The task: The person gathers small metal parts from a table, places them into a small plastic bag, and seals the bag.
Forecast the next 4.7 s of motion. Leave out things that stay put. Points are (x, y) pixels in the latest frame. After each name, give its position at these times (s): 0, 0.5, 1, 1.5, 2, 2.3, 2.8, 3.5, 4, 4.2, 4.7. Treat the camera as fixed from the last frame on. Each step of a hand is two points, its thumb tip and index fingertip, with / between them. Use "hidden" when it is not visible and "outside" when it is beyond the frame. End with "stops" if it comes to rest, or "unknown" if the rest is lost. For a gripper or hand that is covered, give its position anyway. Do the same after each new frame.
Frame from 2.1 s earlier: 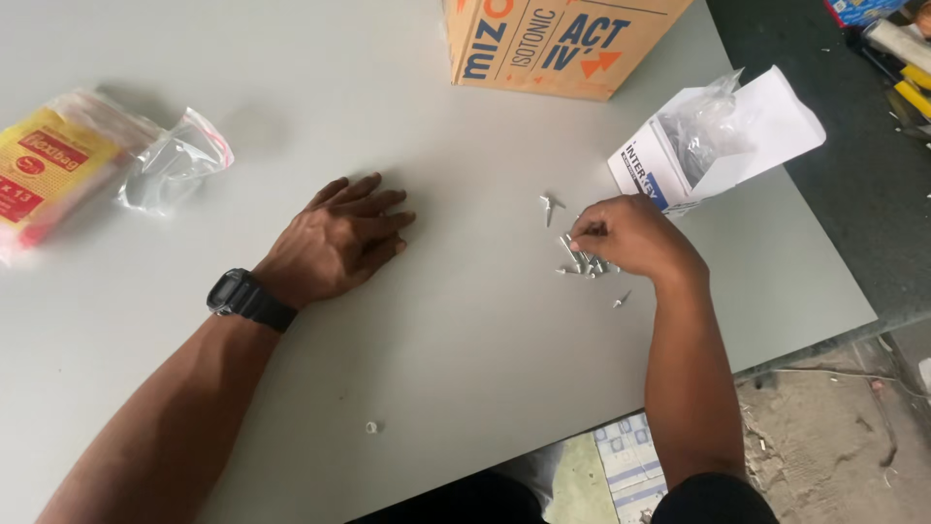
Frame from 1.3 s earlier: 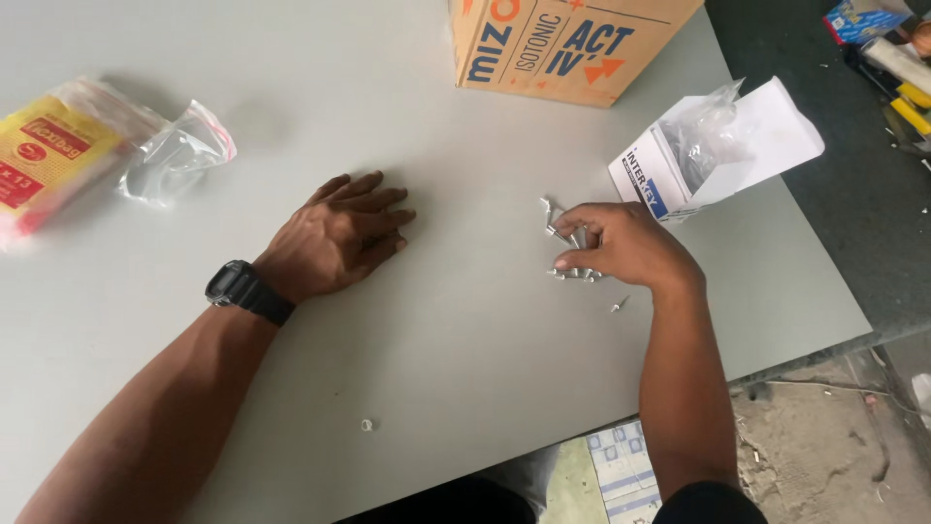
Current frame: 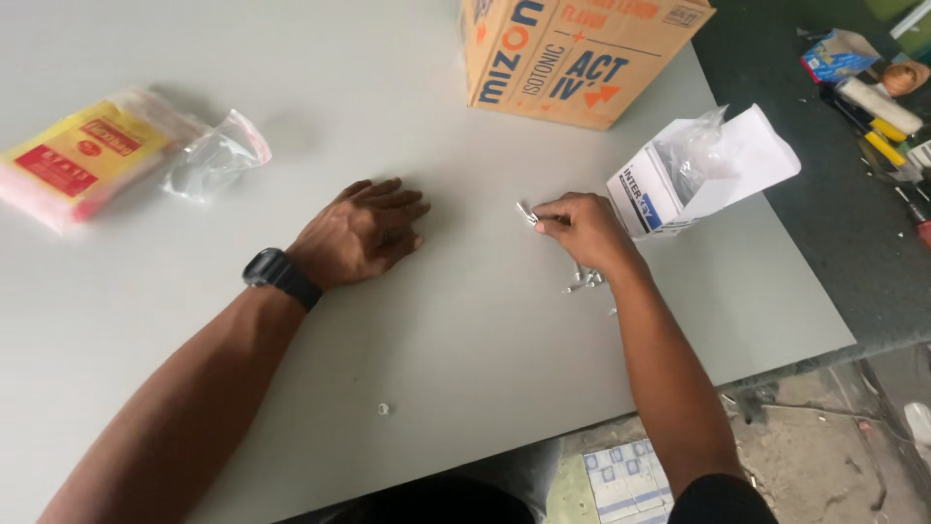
small bunch of silver rivets: (529, 215) (429, 214) hidden hidden hidden hidden hidden hidden hidden hidden hidden
small bunch of silver rivets: hidden hidden hidden (570, 230) (554, 233) (554, 233) (554, 233) (554, 236) (530, 234) (497, 228) hidden
left hand: (438, 217)/(448, 197) (397, 254)/(391, 170) (411, 253)/(426, 233) (423, 243)/(433, 228) (420, 239)/(426, 223) (421, 239)/(428, 220) (418, 237)/(427, 217) (420, 244)/(426, 224) (398, 181)/(419, 146) (392, 192)/(413, 145) (397, 257)/(414, 216)
right hand: (538, 226)/(528, 213) (401, 212)/(394, 216) (589, 269)/(582, 240) (569, 240)/(564, 233) (571, 223)/(562, 193) (571, 222)/(563, 184) (593, 262)/(566, 205) (559, 252)/(547, 230) (534, 243)/(527, 229) (474, 220)/(466, 211) (519, 215)/(519, 193)

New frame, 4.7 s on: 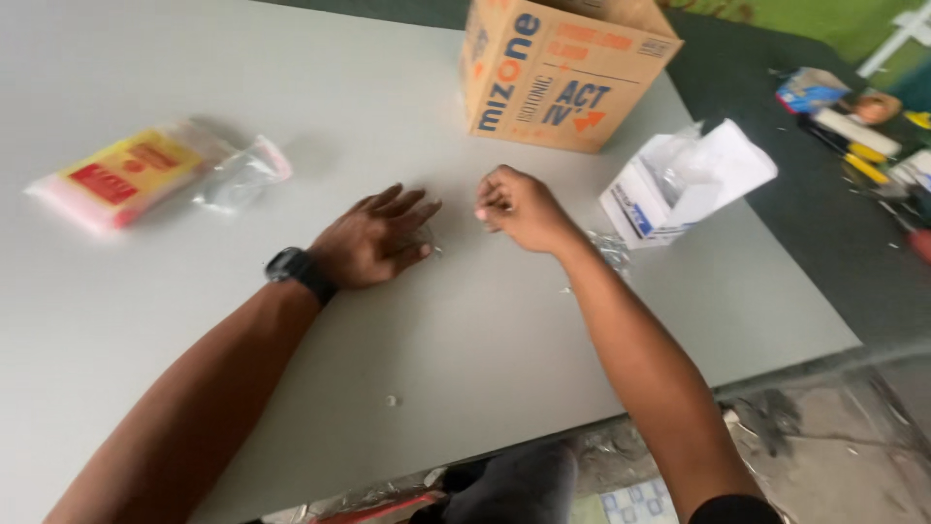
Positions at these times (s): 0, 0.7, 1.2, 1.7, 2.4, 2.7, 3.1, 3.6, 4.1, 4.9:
small bunch of silver rivets: hidden hidden hidden hidden (566, 280) (566, 280) (574, 283) (555, 281) (540, 280) (548, 285)
left hand: (398, 268)/(414, 230) (423, 255)/(431, 232) stops
right hand: (513, 230)/(512, 210) (582, 260)/(575, 257) (594, 270)/(588, 262) (575, 283)/(573, 284) (611, 345)/(612, 316) (587, 312)/(592, 306) (583, 300)/(572, 277) (556, 273)/(548, 269) (575, 256)/(569, 228) (555, 292)/(539, 273)

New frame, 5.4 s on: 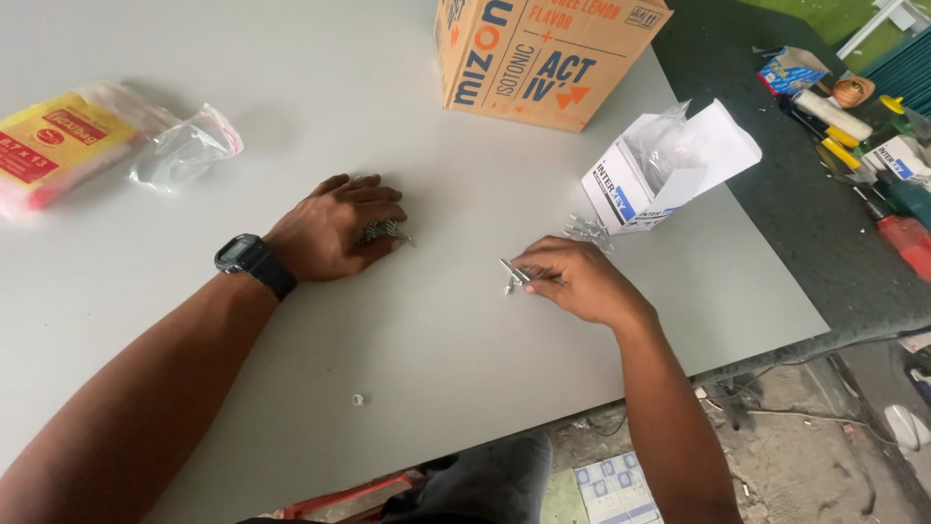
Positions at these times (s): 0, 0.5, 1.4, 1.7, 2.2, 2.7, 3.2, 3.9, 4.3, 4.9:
small bunch of silver rivets: (516, 275) (515, 277) (524, 280) (501, 273) (434, 232) hidden hidden hidden hidden hidden
left hand: (397, 246)/(402, 218) (403, 246)/(408, 216) (400, 247)/(408, 219) (411, 243)/(414, 208) (415, 275)/(410, 205) (388, 256)/(404, 217) (399, 246)/(412, 226) stops
right hand: (526, 294)/(511, 269) (541, 285)/(533, 247) (523, 303)/(521, 297) (497, 299)/(490, 267) (407, 228)/(410, 229) (512, 208)/(505, 187) (567, 239)/(563, 236) (559, 249)/(555, 236) (566, 237)/(560, 228) (558, 245)/(551, 239)

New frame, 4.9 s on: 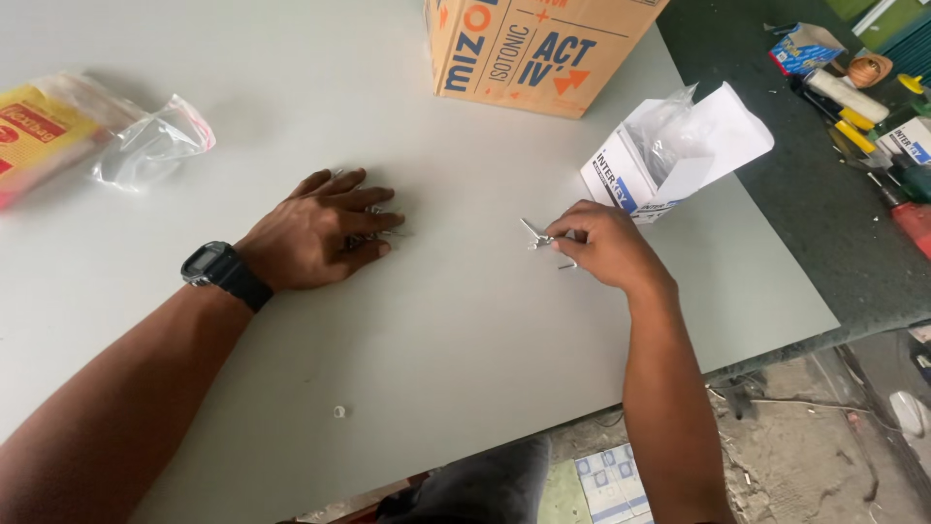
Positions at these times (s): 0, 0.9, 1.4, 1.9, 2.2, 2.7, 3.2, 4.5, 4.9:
small bunch of silver rivets: (538, 237) (530, 237) (538, 241) (526, 236) (511, 218) (393, 218) hidden hidden hidden
left hand: (387, 248)/(402, 226) (386, 251)/(401, 226) (383, 249)/(397, 224) (396, 255)/(406, 227) (399, 254)/(409, 191) (388, 261)/(393, 183) (386, 255)/(397, 221) stops
right hand: (555, 241)/(548, 235) (551, 232)/(540, 228) (553, 253)/(533, 235) (528, 241)/(520, 232) (507, 225)/(510, 223) (385, 221)/(384, 211) (576, 215)/(570, 196) (562, 235)/(547, 209) (565, 241)/(552, 214)

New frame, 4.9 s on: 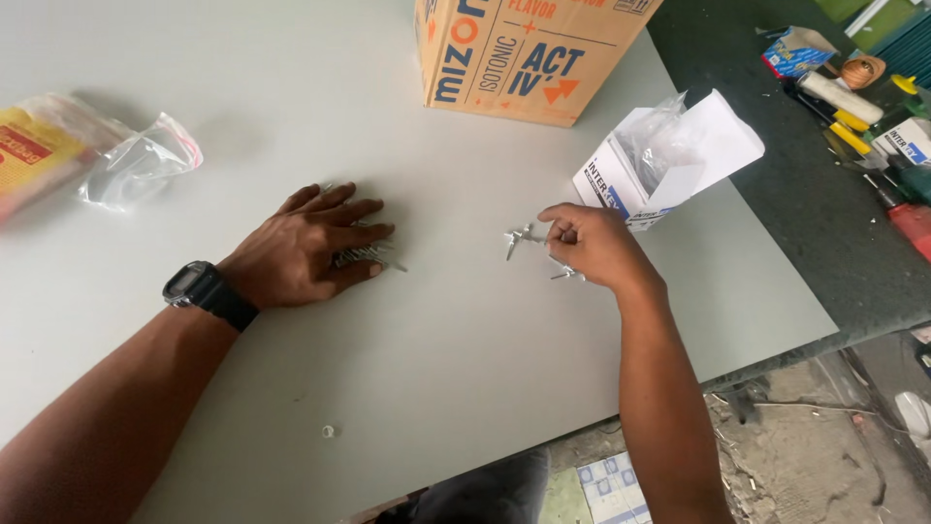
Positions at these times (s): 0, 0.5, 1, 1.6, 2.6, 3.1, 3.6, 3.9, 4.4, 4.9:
small clear zip bag: (140, 163) (140, 163) (140, 163) (140, 163) (140, 163) (140, 163) (140, 163) (140, 163) (147, 179) (295, 214)
large pile of silver rivets: (361, 255) (361, 255) (361, 255) (361, 255) (361, 255) (361, 255) (334, 259) (315, 262) (296, 251) (284, 265)
small bunch of silver rivets: (521, 237) (520, 236) (522, 234) (516, 241) (412, 240) hidden hidden hidden hidden hidden
left hand: (378, 272)/(390, 235) (376, 272)/(390, 233) (384, 271)/(395, 237) (384, 269)/(394, 235) (402, 287)/(404, 218) (386, 263)/(392, 214) (367, 181)/(338, 129) (277, 149)/(285, 116) (278, 198)/(253, 140) (288, 237)/(292, 182)
right hand: (560, 250)/(545, 223) (532, 240)/(524, 224) (536, 239)/(523, 223) (517, 251)/(507, 235) (412, 248)/(403, 241) (444, 297)/(443, 212) (311, 287)/(318, 226) (292, 270)/(293, 215) (301, 273)/(289, 233) (311, 237)/(320, 208)

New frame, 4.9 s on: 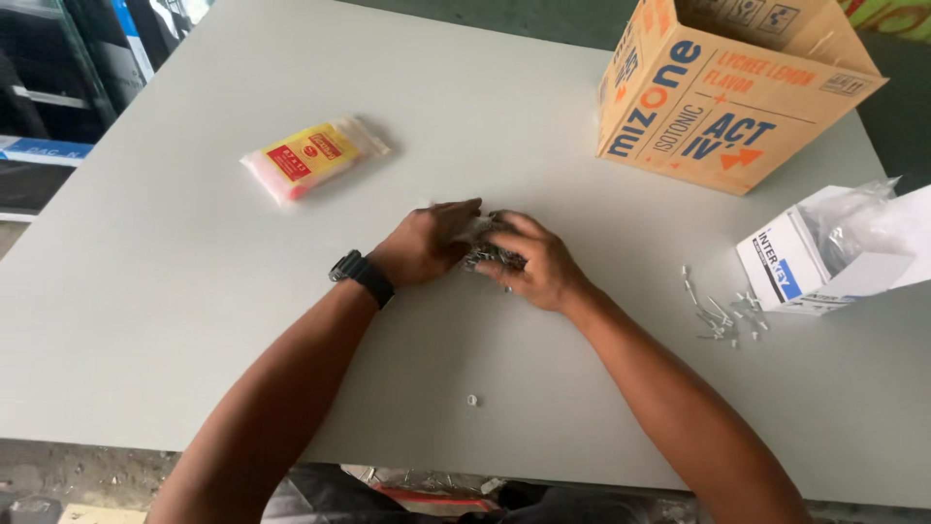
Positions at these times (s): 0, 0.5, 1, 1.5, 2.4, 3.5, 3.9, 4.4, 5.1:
small clear zip bag: (471, 229) (482, 231) (479, 232) (485, 229) (437, 191) (469, 219) (463, 216) (472, 222) (472, 219)
large pile of silver rivets: (492, 256) (492, 256) (492, 256) (492, 256) (492, 256) (490, 261) (492, 265) (506, 266) (518, 267)
left hand: (462, 245)/(476, 203) (477, 230)/(483, 222) (474, 233)/(474, 223) (490, 251)/(489, 210) (459, 175)/(418, 160) (479, 262)/(473, 197) (488, 261)/(469, 199) (496, 267)/(476, 201) (501, 264)/(477, 201)
right hand: (486, 248)/(496, 227) (476, 245)/(476, 224) (485, 243)/(478, 235) (505, 229)/(491, 222) (497, 264)/(498, 199) (488, 288)/(484, 254) (508, 274)/(504, 265) (521, 250)/(503, 238) (490, 229)/(487, 208)

